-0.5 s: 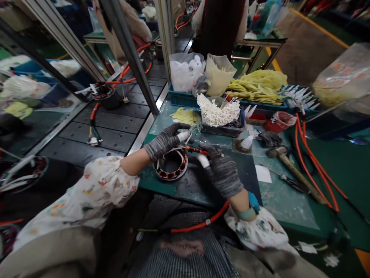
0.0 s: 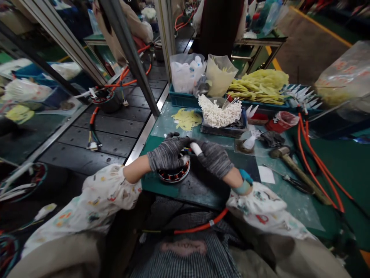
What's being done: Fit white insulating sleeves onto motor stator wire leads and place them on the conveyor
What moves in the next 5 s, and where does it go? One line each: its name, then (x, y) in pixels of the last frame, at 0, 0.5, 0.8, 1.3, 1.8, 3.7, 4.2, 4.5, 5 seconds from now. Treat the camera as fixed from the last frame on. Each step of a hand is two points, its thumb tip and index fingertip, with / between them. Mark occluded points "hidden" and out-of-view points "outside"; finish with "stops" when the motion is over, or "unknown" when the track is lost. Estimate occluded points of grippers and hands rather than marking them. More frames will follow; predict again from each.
motor stator with orange cable and white sleeves: (174, 166) (174, 166) (177, 166) (174, 166) (170, 168) hidden hidden hidden (174, 179)
curved green circuit board: hidden (195, 179) (210, 175) (211, 146) hidden hidden hidden hidden hidden
left hand: (186, 155)/(195, 142) (191, 152)/(197, 141) (196, 168)/(200, 154) (165, 175)/(185, 161) (190, 121)/(189, 118) unknown
right hand: (190, 145)/(190, 146) (194, 188)/(193, 171) (204, 174)/(202, 171) (211, 151)/(208, 143) (178, 168)/(176, 161) unknown

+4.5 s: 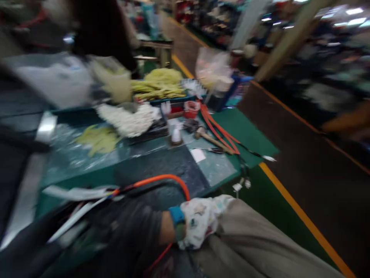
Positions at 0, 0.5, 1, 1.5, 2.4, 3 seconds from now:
motor stator with orange cable and white sleeves: hidden (97, 231) (107, 226) (102, 227) (110, 219) (119, 207)
curved green circuit board: hidden hidden hidden hidden (109, 230) (118, 231)

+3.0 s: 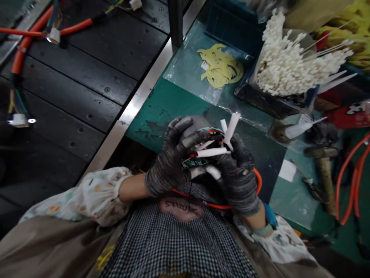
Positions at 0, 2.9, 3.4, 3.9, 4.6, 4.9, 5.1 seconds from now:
motor stator with orange cable and white sleeves: (205, 147) (195, 121) (197, 122) (197, 123) (196, 127) stops
thin white cable tie: hidden hidden (243, 149) (209, 153) (204, 144) (206, 142) (205, 146)
curved green circuit board: (194, 162) (202, 133) (204, 134) (205, 135) hidden hidden hidden
left hand: (207, 167)/(205, 135) (196, 135)/(195, 136) (199, 138)/(196, 138) (202, 141)/(198, 138) (204, 140)/(204, 137) (202, 141)/(202, 137) (200, 141)/(202, 137)
right hand: (210, 163)/(208, 148) (289, 95)/(290, 96) (303, 134)/(305, 137) (216, 170)/(213, 163) (207, 134)/(204, 130) (207, 131)/(205, 127) (205, 141)/(200, 138)

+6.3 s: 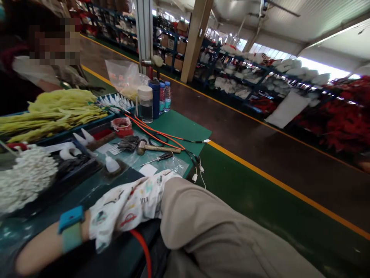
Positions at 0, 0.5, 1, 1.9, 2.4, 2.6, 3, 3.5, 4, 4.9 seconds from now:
thin white cable tie: hidden hidden hidden outside outside (7, 272) outside outside outside outside

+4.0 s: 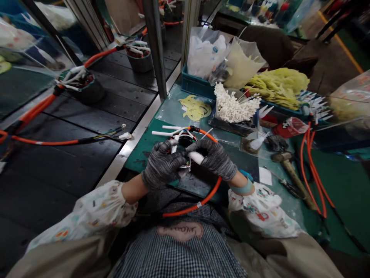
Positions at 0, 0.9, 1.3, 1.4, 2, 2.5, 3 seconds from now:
motor stator with orange cable and white sleeves: (184, 150) (184, 149) (180, 148) (182, 149) (184, 142) (185, 161) (188, 161)
small white glue bottle: (257, 143) (257, 143) (255, 141) (253, 140) (212, 164) (200, 181) (208, 179)
thin white cable tie: (207, 133) (200, 133) (197, 133) (200, 133) (205, 137) (212, 177) (216, 170)
thin white cable tie: (190, 164) (186, 165) (181, 165) (183, 165) (174, 157) (188, 196) (192, 194)
curved green circuit board: hidden (193, 155) (190, 152) (192, 153) (191, 150) (193, 171) (196, 169)
left hand: (185, 163)/(184, 161) (182, 166)/(184, 163) (167, 143)/(171, 137) (185, 139)/(182, 131) (187, 137)/(186, 126) (182, 166)/(190, 147) (191, 167)/(197, 149)
right hand: (188, 153)/(186, 152) (207, 137)/(203, 137) (256, 143)/(261, 144) (250, 141)/(255, 143) (212, 168)/(212, 160) (195, 184)/(191, 174) (201, 179)/(200, 171)

